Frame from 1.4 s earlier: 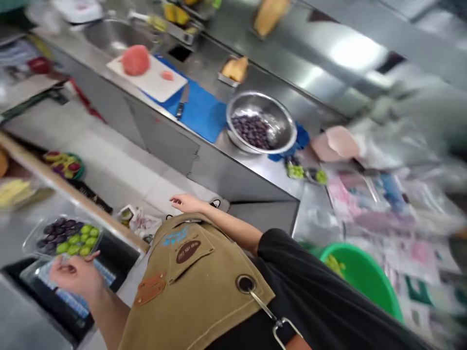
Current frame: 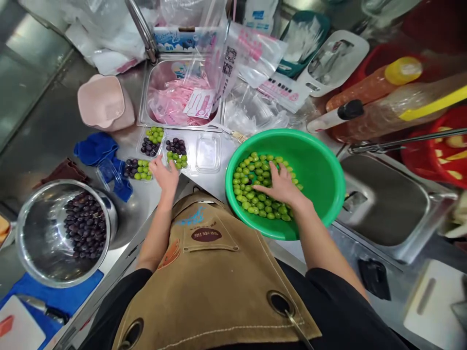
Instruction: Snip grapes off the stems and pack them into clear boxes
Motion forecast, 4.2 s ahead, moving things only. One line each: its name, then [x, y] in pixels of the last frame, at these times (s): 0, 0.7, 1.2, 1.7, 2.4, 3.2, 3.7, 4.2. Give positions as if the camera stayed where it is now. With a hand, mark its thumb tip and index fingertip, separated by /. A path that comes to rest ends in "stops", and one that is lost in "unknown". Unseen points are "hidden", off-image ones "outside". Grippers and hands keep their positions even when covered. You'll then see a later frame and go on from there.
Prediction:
clear plastic grape box: [207, 153] [207, 153] [207, 155] [210, 153] [205, 160] [120, 202] [82, 277] [83, 268]
handful of green grapes: hidden hidden hidden [253, 156] [208, 169] [124, 209] [88, 278] [86, 273]
left hand: [175, 161]/[169, 155] [200, 149]/[200, 144] [195, 148]/[193, 148] [203, 142]/[199, 141] [197, 151]/[192, 145] [94, 211]/[102, 206] [58, 297]/[75, 286] [61, 285]/[74, 276]
right hand: [253, 184]/[270, 162] [240, 181]/[248, 166] [244, 174]/[244, 171] [238, 162]/[238, 147] [257, 183]/[262, 170] [148, 167]/[143, 157] [97, 245]/[89, 232] [100, 248]/[97, 236]

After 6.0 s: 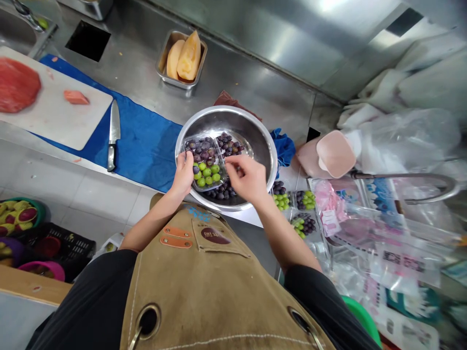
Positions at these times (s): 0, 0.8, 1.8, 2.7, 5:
clear plastic grape box: [204, 163] [205, 166] [259, 194] [318, 230] hidden
handful of green grapes: [207, 174] [206, 177] [258, 209] [313, 242] hidden
left hand: [190, 147]/[192, 151] [187, 152]/[190, 151] [265, 193]/[250, 175] [316, 222]/[295, 206] unknown
right hand: [225, 161]/[220, 157] [226, 146]/[219, 140] [306, 235]/[305, 230] [378, 252]/[356, 244] outside/[73, 346]

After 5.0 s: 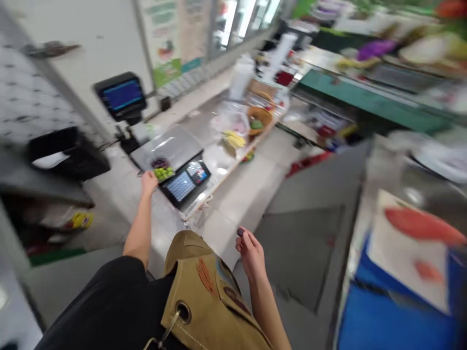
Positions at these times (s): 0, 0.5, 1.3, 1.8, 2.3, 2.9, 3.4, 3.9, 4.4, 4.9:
single purple grape: [240, 231] [298, 315] hidden hidden hidden hidden hidden hidden hidden hidden
right hand: [241, 229]/[236, 227] [305, 317]/[296, 305] outside unknown

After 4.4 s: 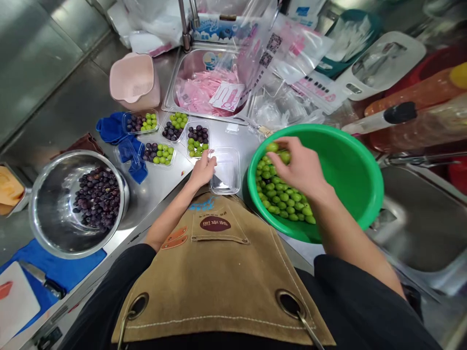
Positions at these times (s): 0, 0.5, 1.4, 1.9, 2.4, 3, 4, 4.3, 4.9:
clear plastic grape box: [225, 170] [221, 173] [220, 165] [221, 171] [229, 175] [230, 175] [219, 170] [218, 176] [204, 181]
handful of green grapes: [278, 154] [220, 179] [220, 177] [218, 182] [227, 182] [227, 182] [217, 177] [216, 182] [200, 187]
left hand: [213, 158]/[214, 152] [204, 149]/[205, 147] [200, 146]/[200, 141] [207, 149]/[208, 146] [215, 164]/[211, 152] [224, 168]/[214, 154] [213, 159]/[204, 149] [207, 157]/[207, 153] [190, 161]/[194, 157]
right hand: [265, 155]/[267, 145] [229, 180]/[217, 168] [284, 177]/[292, 178] [215, 170]/[207, 161] [283, 180]/[292, 175] [297, 180]/[310, 180] [302, 180]/[306, 176] [230, 171]/[220, 162] [204, 174]/[197, 173]

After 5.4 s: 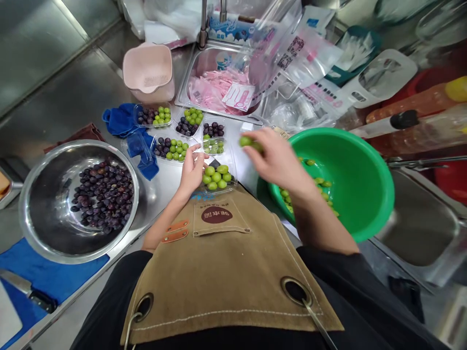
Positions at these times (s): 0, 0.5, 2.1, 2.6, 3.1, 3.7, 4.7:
clear plastic grape box: [217, 168] [188, 169] [102, 240] [105, 228] [94, 233] [108, 229] [130, 223]
handful of green grapes: [217, 177] [191, 178] [111, 240] [113, 228] [106, 234] [118, 234] [136, 235]
handful of purple grapes: hidden hidden hidden [42, 254] [80, 236] [95, 224] [123, 214]
left hand: [203, 150]/[201, 147] [162, 161]/[166, 159] [85, 255]/[93, 251] [73, 248]/[83, 240] [64, 256]/[74, 244] [72, 239]/[84, 228] [98, 218]/[112, 204]
right hand: [246, 151]/[239, 142] [262, 146]/[259, 133] unknown

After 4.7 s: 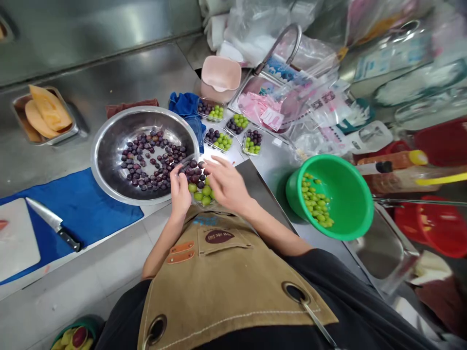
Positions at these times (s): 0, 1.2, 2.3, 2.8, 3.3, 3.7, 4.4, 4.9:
clear plastic grape box: [200, 184] [190, 215] [245, 185] [230, 169] [216, 168] [216, 165] stops
clear plastic lid: hidden hidden hidden hidden [316, 135] [319, 135] [309, 113] [212, 161]
handful of green grapes: [203, 194] [200, 212] [241, 192] [230, 175] [219, 173] [221, 169] stops
handful of purple grapes: [196, 175] [175, 214] [238, 176] [219, 164] [204, 165] [206, 162] [206, 162] hidden
left hand: [182, 171]/[183, 166] [182, 214]/[159, 219] [231, 168]/[228, 164] [214, 160]/[206, 159] [196, 165]/[191, 166] [208, 166]/[193, 164] [185, 165]/[176, 167] [201, 160]/[198, 159]

